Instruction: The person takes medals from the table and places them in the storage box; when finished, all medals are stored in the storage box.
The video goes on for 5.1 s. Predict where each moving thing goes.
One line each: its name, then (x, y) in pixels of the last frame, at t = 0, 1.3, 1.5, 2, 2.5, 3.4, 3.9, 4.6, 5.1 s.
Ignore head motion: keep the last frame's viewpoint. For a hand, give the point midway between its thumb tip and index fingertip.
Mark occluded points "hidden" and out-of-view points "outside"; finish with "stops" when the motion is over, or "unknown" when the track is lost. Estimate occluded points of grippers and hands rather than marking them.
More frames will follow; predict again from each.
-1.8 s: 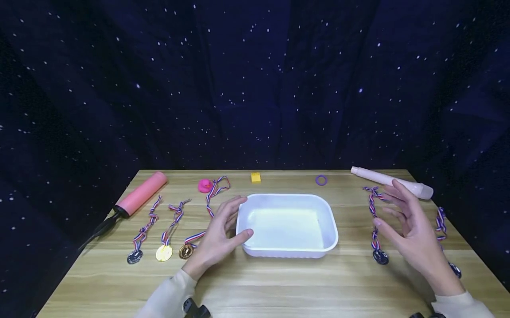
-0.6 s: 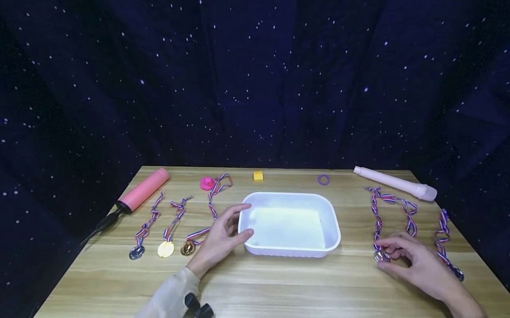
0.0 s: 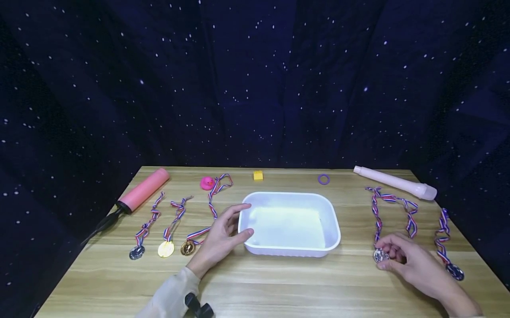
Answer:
silver medal with striped ribbon: (380, 255) (377, 226) (382, 211) (386, 180) (379, 147) (317, 186) (308, 213) (297, 227) (294, 223)
right hand: (368, 253) (369, 227) (373, 214) (378, 182) (372, 150) (310, 191) (304, 209) (297, 219) (307, 201)

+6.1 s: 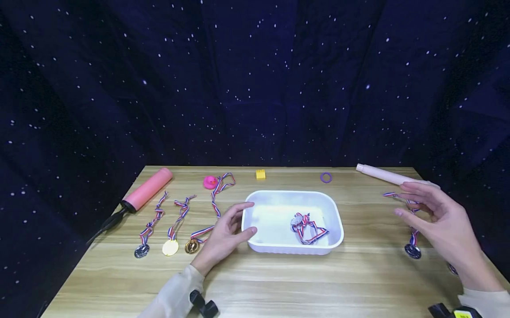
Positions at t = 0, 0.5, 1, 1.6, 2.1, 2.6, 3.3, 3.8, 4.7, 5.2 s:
silver medal with striped ribbon: (413, 251) (413, 251) (413, 251) (410, 251) (406, 249) (403, 244) (405, 227) (408, 199) (387, 158) (350, 161)
right hand: (391, 197) (412, 223) (402, 240) (398, 248) (393, 245) (390, 243) (395, 229) (398, 199) (379, 156) (345, 159)

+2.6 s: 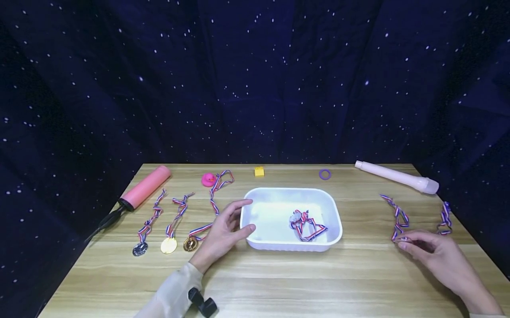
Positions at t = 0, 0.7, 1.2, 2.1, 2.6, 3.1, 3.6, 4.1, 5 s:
silver medal with striped ribbon: (402, 242) (404, 224) (407, 197) (385, 155) (348, 158) (324, 184) (315, 201) (310, 215) (310, 228)
right hand: (389, 240) (393, 225) (397, 196) (378, 153) (343, 156) (320, 182) (311, 198) (305, 212) (317, 196)

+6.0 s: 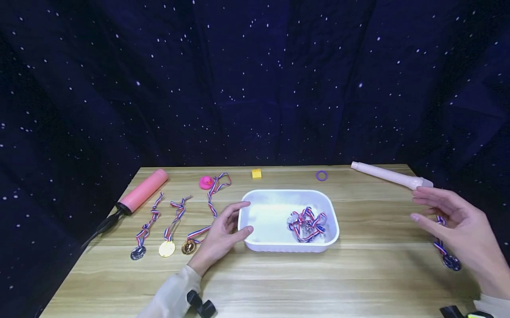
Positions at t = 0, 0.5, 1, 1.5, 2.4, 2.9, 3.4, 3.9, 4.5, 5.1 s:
silver medal with striped ribbon: (451, 262) (451, 262) (451, 262) (451, 262) (445, 256) (427, 247) (412, 234) (403, 218) (385, 185) (374, 142)
right hand: (405, 202) (435, 219) (442, 227) (436, 242) (432, 254) (412, 240) (401, 234) (392, 218) (374, 186) (364, 140)

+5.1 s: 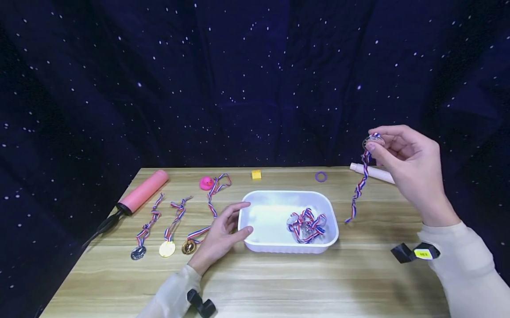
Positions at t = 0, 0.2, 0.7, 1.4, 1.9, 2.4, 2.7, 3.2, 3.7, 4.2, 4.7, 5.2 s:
silver medal with striped ribbon: (373, 143) (363, 131) (336, 113) (301, 173) (298, 209) (283, 238) stops
left hand: (246, 215) (246, 215) (246, 214) (246, 214) (246, 215) (246, 214) (246, 215) (247, 215) (246, 214) (246, 214) (246, 214) (228, 208)
right hand: (362, 141) (353, 129) (326, 112) (296, 173) (292, 204) (294, 207) (303, 192) (326, 201) (325, 220) stops

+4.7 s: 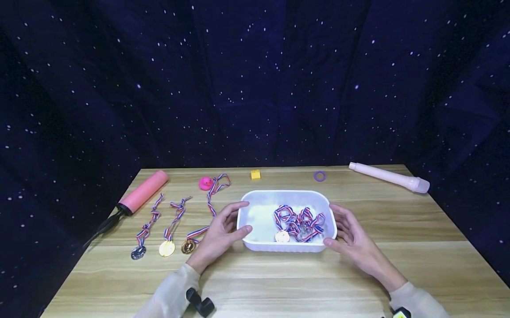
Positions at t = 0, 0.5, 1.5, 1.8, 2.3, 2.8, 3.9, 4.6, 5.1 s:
bronze medal with striped ribbon: (188, 246) (188, 246) (188, 246) (190, 245) (192, 248) (196, 244) (205, 219) (204, 185) (200, 151)
left hand: (245, 214) (226, 207) (194, 238) (194, 240) (195, 245) (200, 243) (207, 221) (206, 187) (204, 152)

